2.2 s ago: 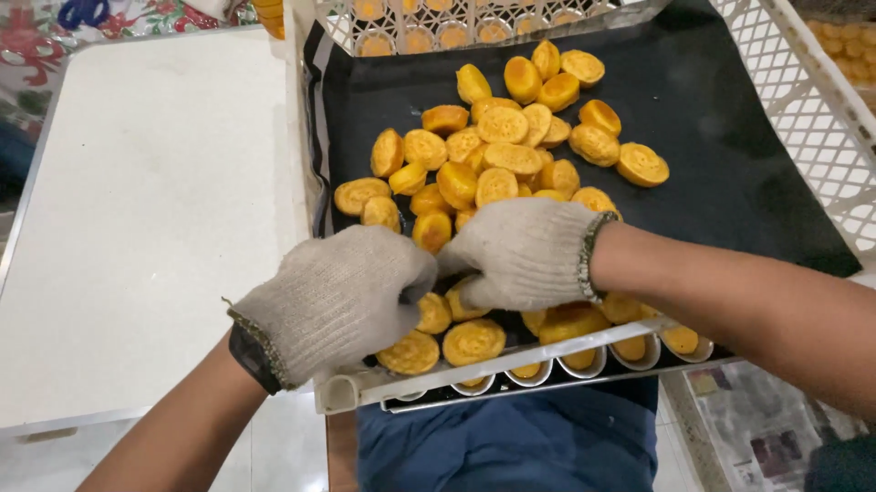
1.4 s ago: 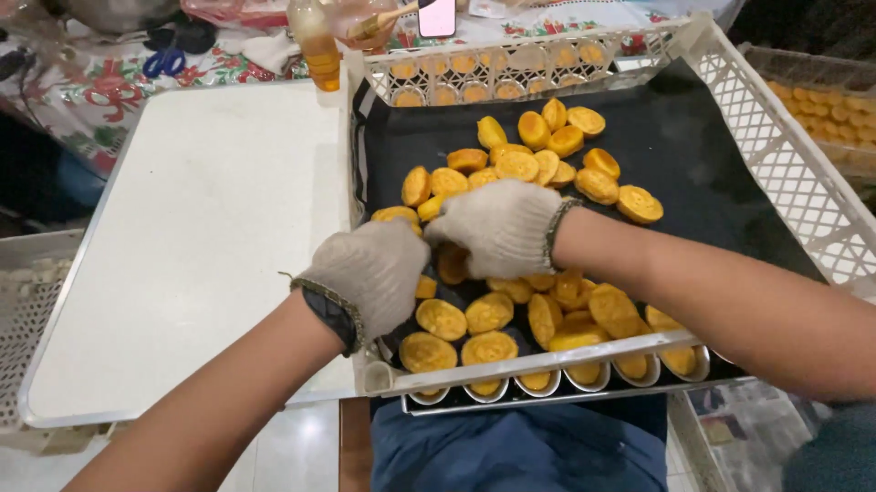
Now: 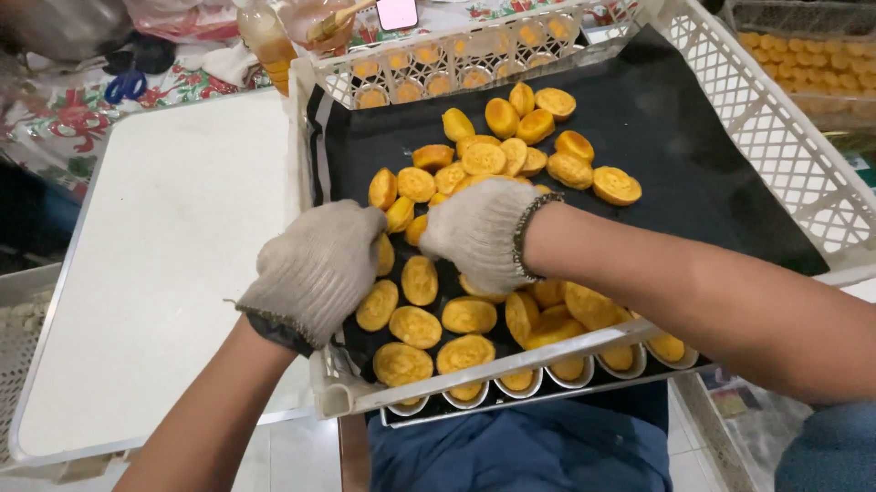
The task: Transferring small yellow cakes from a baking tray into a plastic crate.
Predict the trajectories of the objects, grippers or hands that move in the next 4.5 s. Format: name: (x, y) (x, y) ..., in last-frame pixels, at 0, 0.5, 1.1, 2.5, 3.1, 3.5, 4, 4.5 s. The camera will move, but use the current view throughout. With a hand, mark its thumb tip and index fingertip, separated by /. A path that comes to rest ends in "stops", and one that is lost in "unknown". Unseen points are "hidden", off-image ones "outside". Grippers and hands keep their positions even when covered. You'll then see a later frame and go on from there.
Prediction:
small oval yellow cake: hidden hidden hidden (441, 261) (441, 261) (441, 261) (441, 261) (456, 250)
left hand: (352, 283)/(365, 240) (360, 254)/(358, 245) (372, 232)/(379, 226) (386, 231)/(405, 216) (412, 221)/(416, 210) (408, 218)/(404, 217) (358, 237)/(359, 254) (360, 239)/(361, 250)
right hand: (469, 261)/(459, 252) (437, 185)/(443, 177) (420, 228)/(421, 212) (453, 235)/(442, 216) (443, 151)/(422, 98) (436, 223)/(433, 209) (470, 226)/(473, 204) (444, 241)/(464, 222)

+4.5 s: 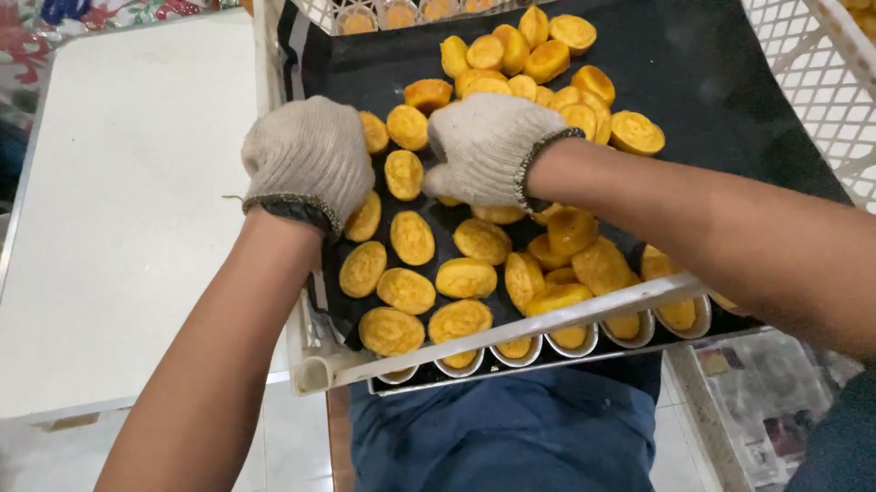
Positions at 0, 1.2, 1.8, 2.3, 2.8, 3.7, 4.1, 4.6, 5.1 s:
left hand: (339, 180)/(341, 193) (337, 176)/(338, 175) (378, 144)/(352, 136) (366, 120)/(352, 119) (395, 104)/(404, 79) (435, 85)/(448, 89) (446, 68)/(428, 84) (396, 91)/(416, 76) (399, 42)/(380, 57)
right hand: (435, 185)/(458, 164) (418, 136)/(365, 94) (432, 128)/(394, 99) (419, 80)/(391, 63) (422, 81)/(434, 63) (468, 139)/(468, 144) (461, 160)/(460, 158) (446, 114)/(446, 128) (464, 51)/(444, 31)

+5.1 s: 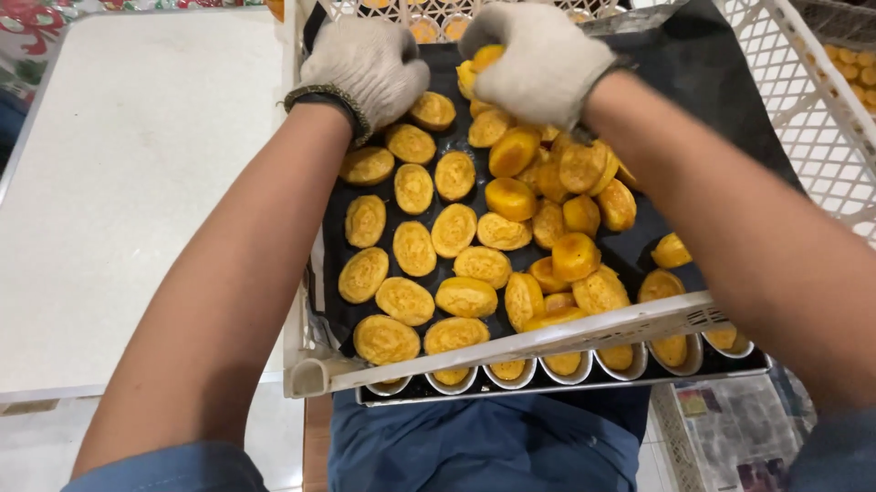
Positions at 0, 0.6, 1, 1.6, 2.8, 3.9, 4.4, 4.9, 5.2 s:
left hand: (420, 63)/(399, 74) (410, 72)/(403, 78) (405, 77)/(412, 70) (465, 114)/(458, 92) (506, 57)/(494, 62) (394, 48)/(371, 33) (390, 24)/(381, 41) (413, 39)/(402, 49) (408, 34)/(393, 48)
right hand: (483, 79)/(465, 57) (460, 98)/(434, 82) (452, 110)/(446, 102) (473, 201)/(455, 126) (542, 130)/(566, 124) (660, 99)/(625, 99) (444, 44)/(439, 21) (442, 89)/(461, 75) (454, 50)/(479, 44)

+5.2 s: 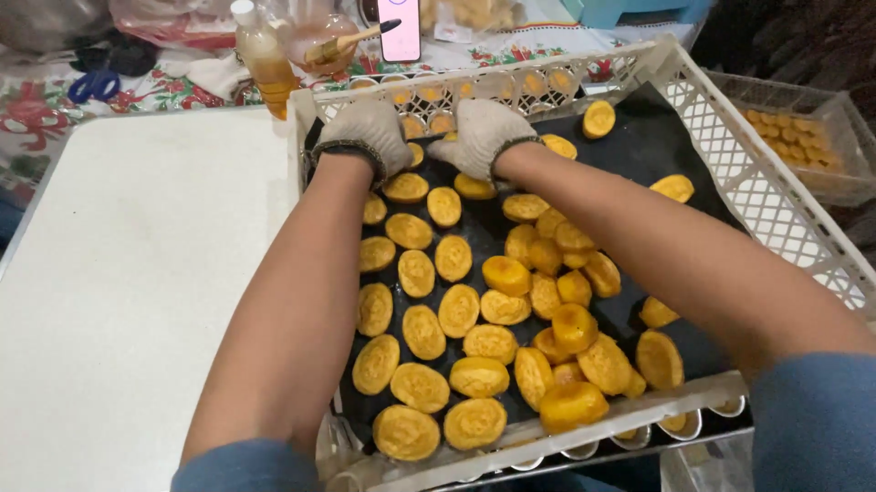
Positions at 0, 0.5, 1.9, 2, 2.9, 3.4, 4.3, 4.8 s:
small oval yellow cake: (506, 275) (506, 275) (506, 275) (506, 275) (504, 283) (487, 273) (493, 266) (490, 264)
small oval yellow cake: (475, 186) (475, 186) (473, 220) (480, 220) hidden hidden (478, 211) (478, 211)
left hand: (397, 136)/(382, 146) (402, 129)/(399, 142) (394, 149)/(384, 153) (394, 149)/(380, 155) (494, 211)/(486, 212) (493, 203)/(477, 203) (493, 198)/(478, 200) (481, 192)/(476, 195)
right hand: (439, 148)/(460, 140) (422, 140)/(449, 137) (464, 231)/(491, 207) (467, 221)/(493, 193) (535, 284)/(480, 296) (481, 276)/(465, 270) (487, 272)/(497, 248) (500, 256)/(496, 257)

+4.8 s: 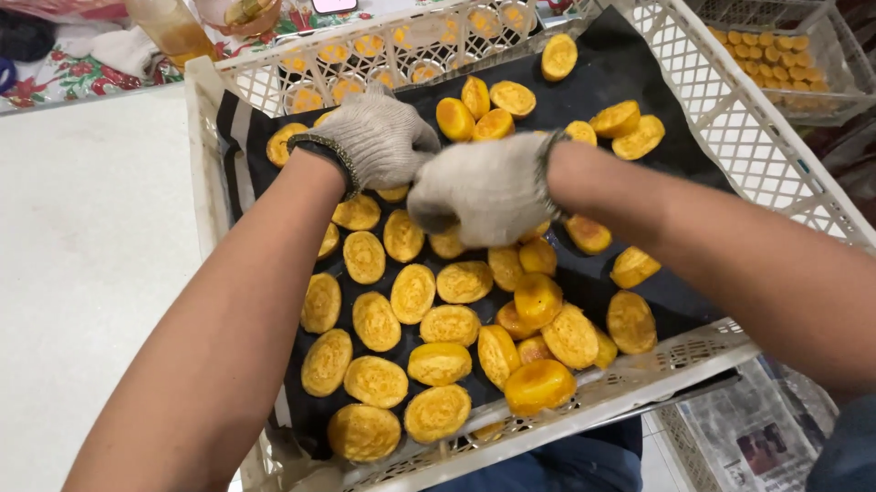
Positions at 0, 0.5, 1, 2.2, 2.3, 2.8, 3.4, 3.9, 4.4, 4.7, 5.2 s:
small oval yellow cake: hidden hidden hidden hidden hidden hidden (496, 148) (477, 151) (464, 168) stops
left hand: (433, 158)/(431, 160) (436, 134)/(444, 134) (379, 65)/(391, 63) (425, 109)/(422, 105) (412, 83)/(412, 80) (379, 60)/(387, 79) (375, 82)/(387, 101) (398, 90)/(399, 103) (447, 111)/(457, 91) (449, 129)/(448, 108) (431, 100)/(427, 45)
right hand: (454, 228)/(451, 230) (486, 234)/(494, 201) (432, 123)/(443, 91) (474, 172)/(465, 149) (459, 142)/(454, 112) (409, 75)/(437, 75) (492, 163)/(481, 133) (475, 151)/(490, 131) (458, 183)/(469, 165) (505, 106)/(494, 94) (470, 151)/(460, 120)

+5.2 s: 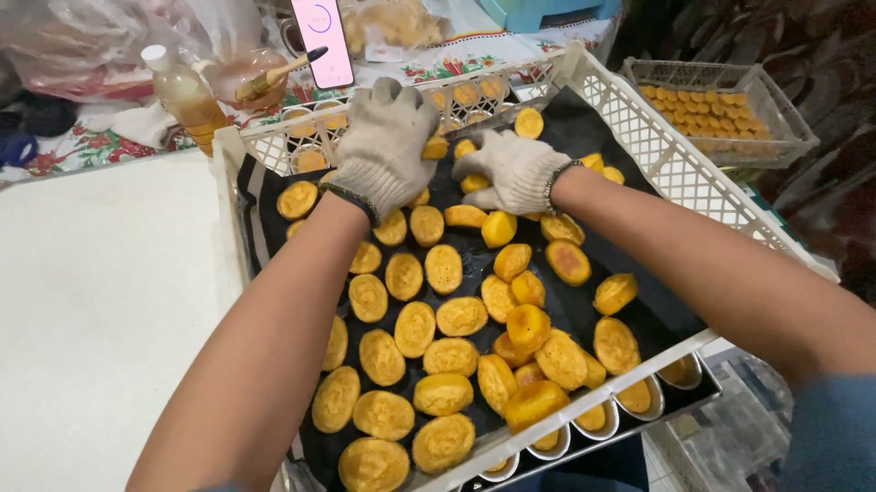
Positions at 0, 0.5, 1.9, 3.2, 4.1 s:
left hand: (428, 160)/(422, 115) (428, 148)/(422, 113) (388, 136)/(408, 98) (418, 170)/(414, 156) (444, 185)/(445, 173)
right hand: (464, 202)/(453, 175) (490, 185)/(515, 156) (456, 162)/(439, 153) (439, 186)/(455, 185) (490, 217)/(497, 185)

